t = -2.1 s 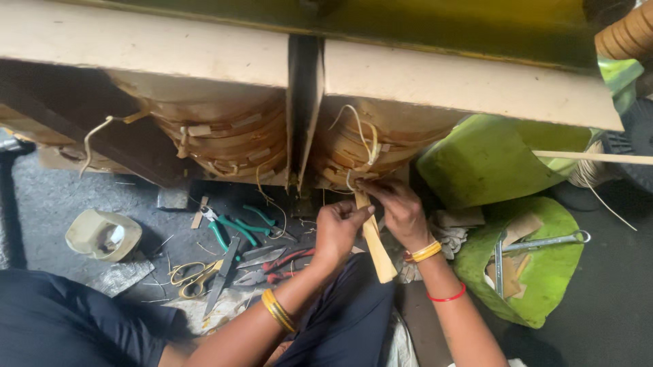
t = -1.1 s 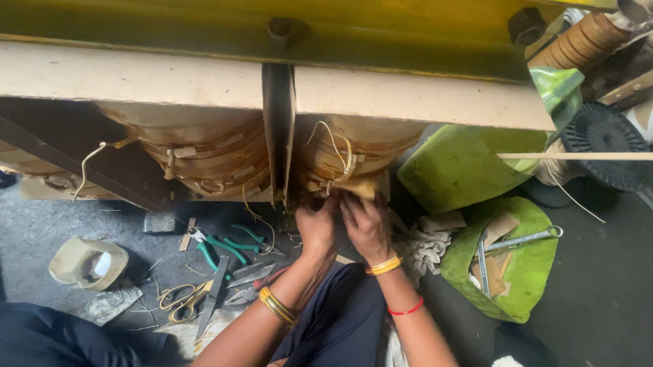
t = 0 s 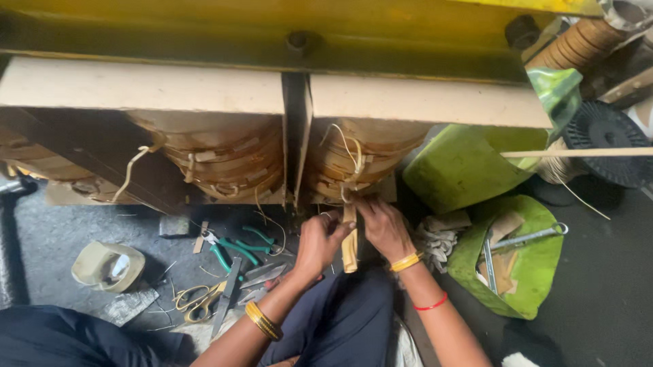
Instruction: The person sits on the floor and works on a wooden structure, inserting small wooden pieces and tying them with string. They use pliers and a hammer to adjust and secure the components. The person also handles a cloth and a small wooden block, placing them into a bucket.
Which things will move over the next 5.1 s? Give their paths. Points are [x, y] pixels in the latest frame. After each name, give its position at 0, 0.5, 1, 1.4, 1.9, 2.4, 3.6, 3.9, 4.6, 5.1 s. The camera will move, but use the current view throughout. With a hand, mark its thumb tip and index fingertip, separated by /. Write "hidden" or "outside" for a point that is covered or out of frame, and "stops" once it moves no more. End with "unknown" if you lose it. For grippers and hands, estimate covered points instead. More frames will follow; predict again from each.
tan paper strip: [350, 240] [352, 220] [371, 191] [347, 201] [350, 195] [344, 216] [338, 202] [341, 200] [347, 202] [341, 201]
left hand: [350, 225]/[340, 224] [342, 209]/[341, 207] [342, 201]/[339, 198] [333, 216]/[330, 206] [338, 221]/[338, 208] [338, 198]/[342, 208] [333, 210]/[332, 199] [339, 207]/[328, 209] [344, 201]/[341, 190] [344, 195]/[338, 198]
right hand: [363, 214]/[353, 199] [357, 203]/[353, 194] [349, 211]/[350, 198] [350, 208]/[343, 206] [351, 215]/[351, 205] [351, 215]/[350, 201] [345, 204]/[341, 211] [352, 209]/[349, 203] [347, 208]/[354, 216] [357, 216]/[358, 199]

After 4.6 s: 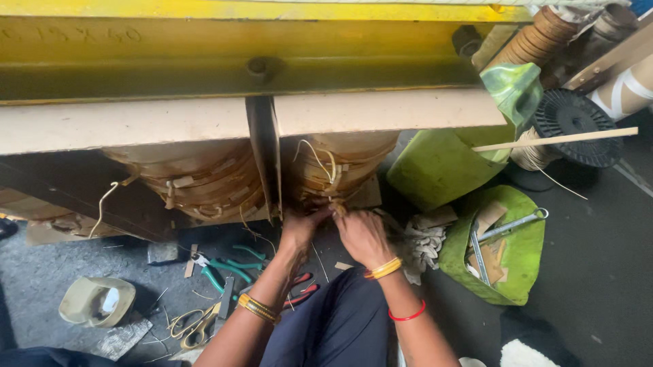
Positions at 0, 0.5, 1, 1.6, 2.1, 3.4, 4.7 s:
right hand: [335, 213]/[343, 220] [345, 221]/[344, 203] [334, 209]/[335, 224] [345, 219]/[341, 205] [334, 211]/[337, 211] [334, 218]/[328, 209] [201, 280]/[185, 263]

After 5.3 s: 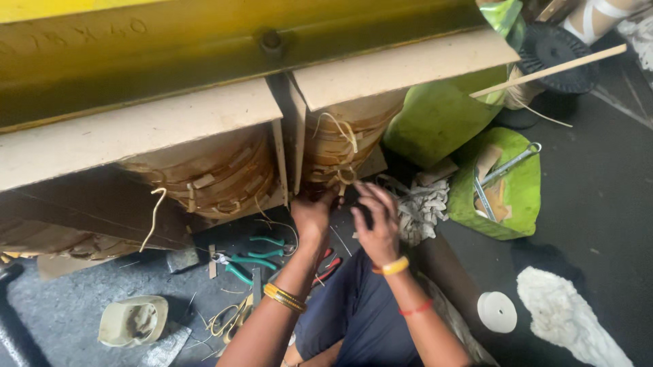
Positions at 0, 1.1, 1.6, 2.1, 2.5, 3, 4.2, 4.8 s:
left hand: [336, 190]/[330, 186] [346, 184]/[347, 174] [347, 178]/[344, 175] [341, 183]/[341, 179] [341, 186]/[337, 176] [339, 187]/[335, 178] [317, 228]/[328, 218] [324, 209]/[329, 202]
right hand: [355, 212]/[361, 201] [348, 175]/[344, 167] [363, 181]/[361, 176] [357, 207]/[353, 189] [356, 198]/[353, 171] [356, 194]/[365, 192] [340, 179]/[346, 172] [381, 195]/[389, 186]

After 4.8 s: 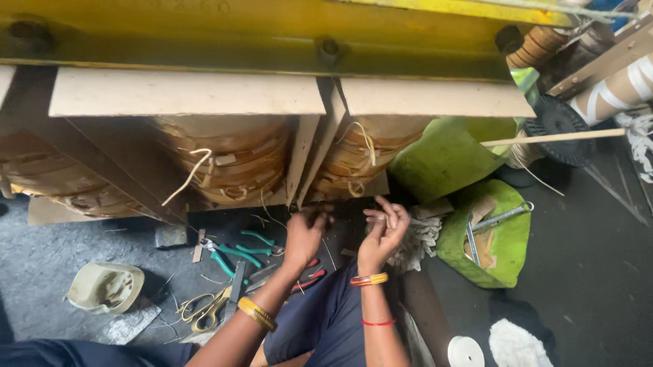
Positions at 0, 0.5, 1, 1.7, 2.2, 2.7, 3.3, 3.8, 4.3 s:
left hand: [324, 214]/[330, 208] [346, 196]/[338, 197] [328, 239]/[315, 231] outside outside outside [106, 240]/[95, 226] [160, 141]/[142, 127] [159, 174]/[156, 173]
right hand: [382, 212]/[391, 206] [364, 205]/[364, 199] [351, 231]/[348, 212] [333, 232]/[340, 227] unknown

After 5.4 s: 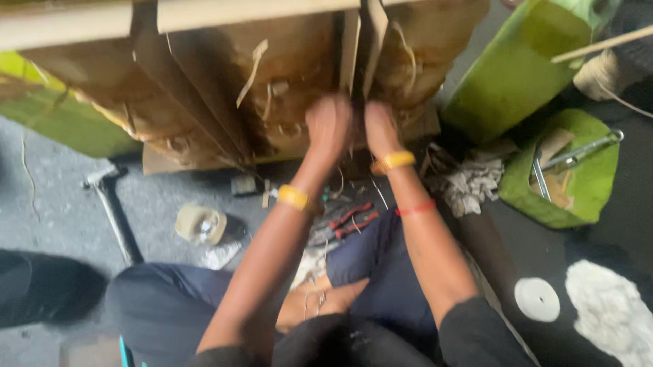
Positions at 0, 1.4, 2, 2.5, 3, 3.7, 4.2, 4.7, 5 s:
small dark green bucket: [26, 288] [26, 288] [26, 288] [26, 288] outside [72, 291] [59, 283] stops
small wooden blocks with holes: hidden hidden hidden hidden outside hidden hidden [43, 266] [52, 243]
bundle of white cloth tape: hidden hidden hidden hidden outside outside [21, 311] outside [7, 287]
left hand: [344, 111]/[337, 108] [267, 180]/[261, 169] [203, 142]/[207, 136] [23, 273]/[23, 256] outside outside [11, 345]/outside [35, 293]/[5, 268] [40, 292]/[32, 274]
right hand: [366, 105]/[369, 99] [408, 193]/[414, 184] [341, 215]/[338, 204] [209, 223]/[200, 215] [20, 289]/outside [64, 314]/[59, 313] [78, 282]/[68, 288] [62, 268]/[32, 265] [62, 250]/[57, 238]

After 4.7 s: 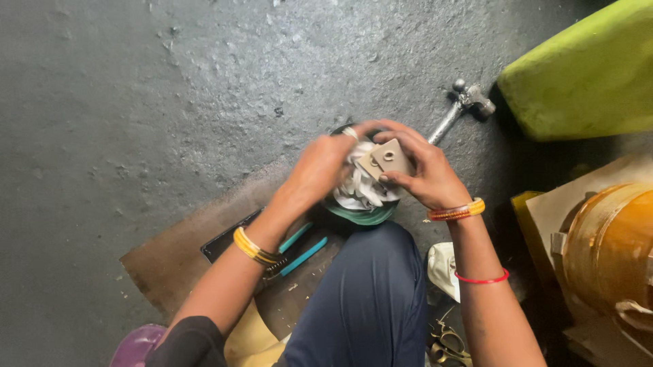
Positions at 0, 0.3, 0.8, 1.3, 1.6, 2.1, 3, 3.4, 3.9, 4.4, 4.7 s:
small wooden blocks with holes: [386, 161] [424, 168] [454, 200] [463, 267] [405, 289] [403, 284] stops
bundle of white cloth tape: [359, 183] [370, 167] [375, 185] [377, 150] [405, 171] [376, 173] [382, 186] [381, 173] [386, 178] [372, 173] [377, 182]
left hand: [349, 162]/[373, 118] [341, 149]/[361, 131] [366, 177]/[365, 176] [349, 148]/[371, 119] [381, 180]/[410, 141] [355, 161]/[362, 144] [396, 155]/[397, 149] [372, 158]/[390, 138] [370, 180]/[372, 164] [344, 164]/[350, 149] [391, 174]/[404, 158]
right hand: [385, 178]/[381, 142] [414, 177]/[423, 157] [459, 204]/[461, 190] [475, 261]/[466, 240] [404, 287]/[394, 264] [398, 280]/[390, 260] stops

